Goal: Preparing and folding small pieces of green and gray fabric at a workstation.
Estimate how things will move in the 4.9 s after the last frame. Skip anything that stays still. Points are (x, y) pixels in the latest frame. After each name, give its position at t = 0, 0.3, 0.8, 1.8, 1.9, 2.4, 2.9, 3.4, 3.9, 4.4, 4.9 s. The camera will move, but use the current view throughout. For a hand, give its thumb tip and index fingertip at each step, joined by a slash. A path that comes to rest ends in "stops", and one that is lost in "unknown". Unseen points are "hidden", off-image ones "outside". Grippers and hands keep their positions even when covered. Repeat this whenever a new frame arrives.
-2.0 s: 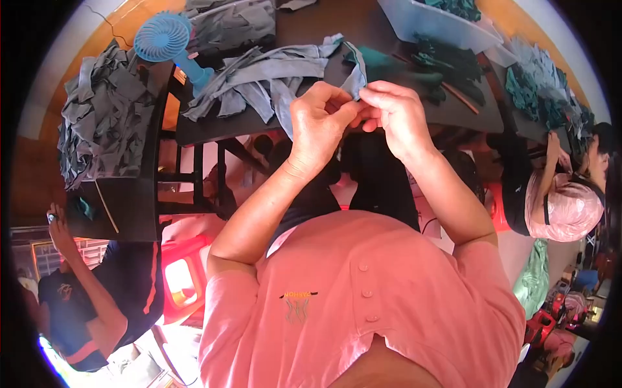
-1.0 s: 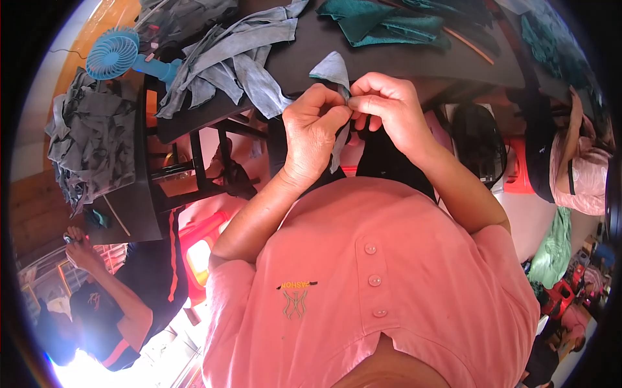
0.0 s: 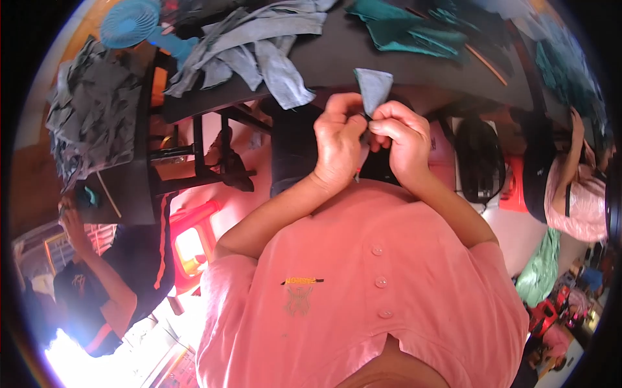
gray and green fabric strip: (370, 109) (386, 109) (377, 112) (388, 124) (391, 119) (381, 123) (363, 128) (366, 132) (371, 140) (364, 134) (372, 138)
left hand: (361, 118)/(368, 109) (374, 123)/(379, 119) (366, 125)/(376, 116) (385, 123)/(387, 112) (388, 123)/(391, 112) (380, 124)/(386, 113) (363, 124)/(372, 110) (368, 129)/(378, 119) (375, 134)/(384, 121) (362, 135)/(373, 122) (364, 140)/(370, 127)
right hand: (377, 123)/(374, 127) (390, 127)/(387, 131) (382, 126)/(380, 128) (403, 123)/(402, 122) (405, 120)/(403, 120) (382, 140)/(382, 137) (376, 131)/(383, 124) (393, 123)/(388, 123) (391, 125)/(394, 125) (384, 133)/(395, 124) (387, 130)/(388, 122)

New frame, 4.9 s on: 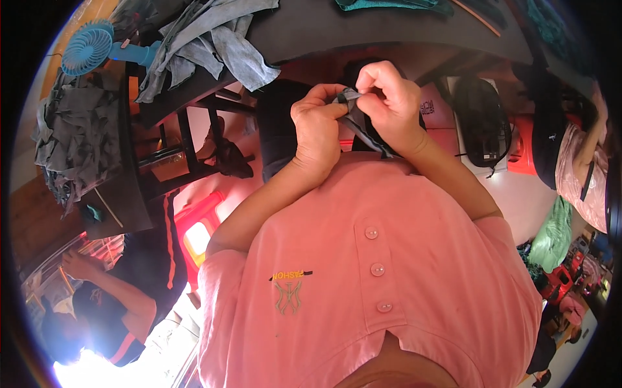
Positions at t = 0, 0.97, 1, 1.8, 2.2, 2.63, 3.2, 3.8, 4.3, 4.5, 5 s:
gray and green fabric strip: (350, 105) (379, 118) (380, 119) (375, 102) (381, 125) (354, 90) (352, 88) (356, 91) (367, 105) (379, 114) (382, 112)
left hand: (342, 108)/(347, 93) (373, 116)/(380, 144) (374, 116)/(378, 150) (356, 94)/(378, 149) (367, 113)/(385, 170) (379, 115)/(382, 94) (371, 120)/(382, 94) (373, 107)/(377, 101) (367, 105)/(375, 121) (369, 112)/(374, 140) (356, 96)/(366, 138)
right hand: (365, 93)/(362, 84) (362, 98)/(367, 96) (359, 99)/(364, 97) (393, 105)/(388, 96) (384, 122)/(378, 122) (391, 100)/(388, 96) (404, 96)/(391, 90) (401, 106)/(397, 94) (387, 113)/(384, 106) (396, 113)/(393, 108) (399, 119)/(408, 108)

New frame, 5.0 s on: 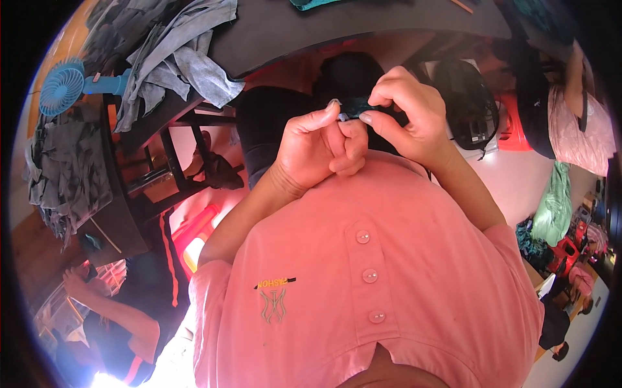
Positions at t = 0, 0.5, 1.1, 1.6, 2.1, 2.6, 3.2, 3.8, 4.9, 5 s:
gray and green fabric strip: (354, 109) (347, 114) (354, 116) (356, 115) (355, 129) (353, 127) (345, 126) (380, 109) (372, 111) (375, 114)
left hand: (325, 96)/(340, 137) (316, 94)/(336, 149) (332, 99)/(343, 159) (342, 109)/(347, 151) (350, 142)/(341, 156) (349, 124)/(342, 137) (340, 117)/(342, 136) (347, 139)/(349, 134) (366, 106)/(374, 105) (368, 110)/(375, 109)
right hand: (373, 114)/(380, 100) (385, 134)/(391, 122) (383, 117)/(381, 110) (381, 123)/(377, 114) (383, 148)/(392, 137) (357, 150)/(369, 133) (352, 141)/(365, 131) (407, 123)/(408, 122) (395, 109)/(402, 92) (383, 118)/(388, 89)

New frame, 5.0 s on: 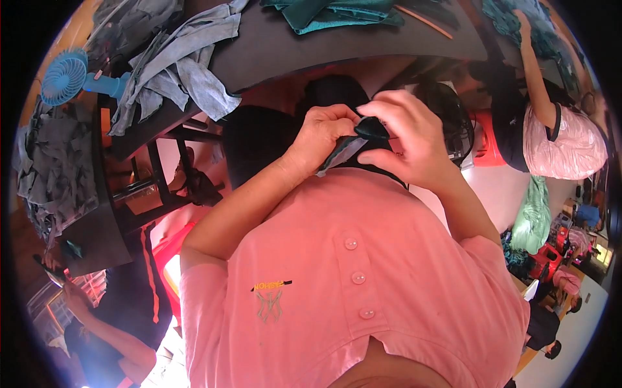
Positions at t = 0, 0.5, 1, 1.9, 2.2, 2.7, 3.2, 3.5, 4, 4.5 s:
gray and green fabric strip: (360, 134) (372, 126) (376, 143) (364, 106) (367, 138) (368, 131) (362, 118) (370, 111) (372, 118) (356, 105)
left hand: (353, 130)/(360, 130) (371, 140)/(370, 131) (366, 137)/(366, 136) (352, 130)/(352, 126) (361, 132)/(365, 134) (364, 144)/(363, 148) (353, 135)/(353, 134) (361, 128)/(360, 124) (364, 143)/(369, 130) (342, 108)/(346, 97)
right hand: (368, 138)/(373, 111) (381, 127)/(385, 128) (381, 124)/(379, 128) (358, 140)/(363, 139) (373, 126)/(374, 130) (373, 132)/(376, 134) (360, 156)/(368, 151) (373, 145)/(382, 134) (383, 147)/(389, 135) (356, 140)/(363, 131)

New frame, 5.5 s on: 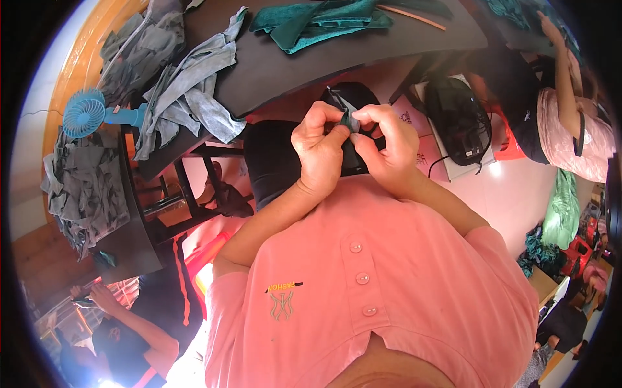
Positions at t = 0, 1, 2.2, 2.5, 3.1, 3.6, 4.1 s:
gray and green fabric strip: (347, 118) (354, 120) (343, 79) (343, 78) (340, 77) (342, 78) (308, 71)
left hand: (342, 129)/(342, 121) (341, 131)/(344, 118) (325, 106)/(331, 84) (326, 105)/(331, 81) (324, 102)/(328, 81) (324, 102)/(330, 82) (304, 86)/(299, 70)

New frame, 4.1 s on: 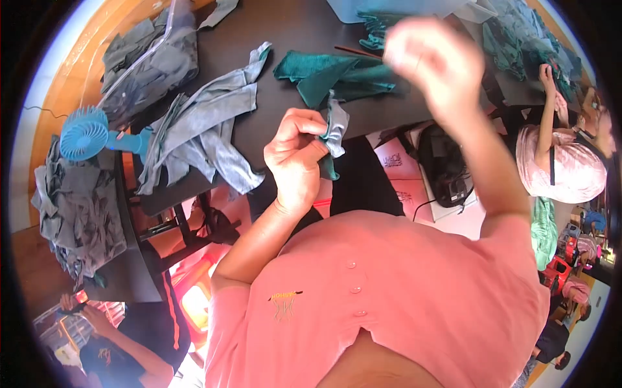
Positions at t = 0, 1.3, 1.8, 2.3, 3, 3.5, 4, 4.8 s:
gray and green fabric strip: (333, 134) (350, 183) (353, 192) (355, 195) (352, 193) (348, 194) (354, 193) (360, 205)
left hand: (326, 146)/(326, 134) (342, 185)/(351, 172) (342, 194)/(354, 183) (346, 194)/(364, 185) (346, 193)/(356, 186) (344, 194)/(355, 188) (347, 193)/(356, 187) (350, 206)/(368, 199)
right hand: (393, 48)/(393, 40) (360, 187)/(363, 179) (367, 190)/(370, 188) (366, 200)/(369, 199) (363, 198)/(368, 194) (359, 198)/(365, 196) (366, 198)/(373, 195) (375, 201)/(373, 194)

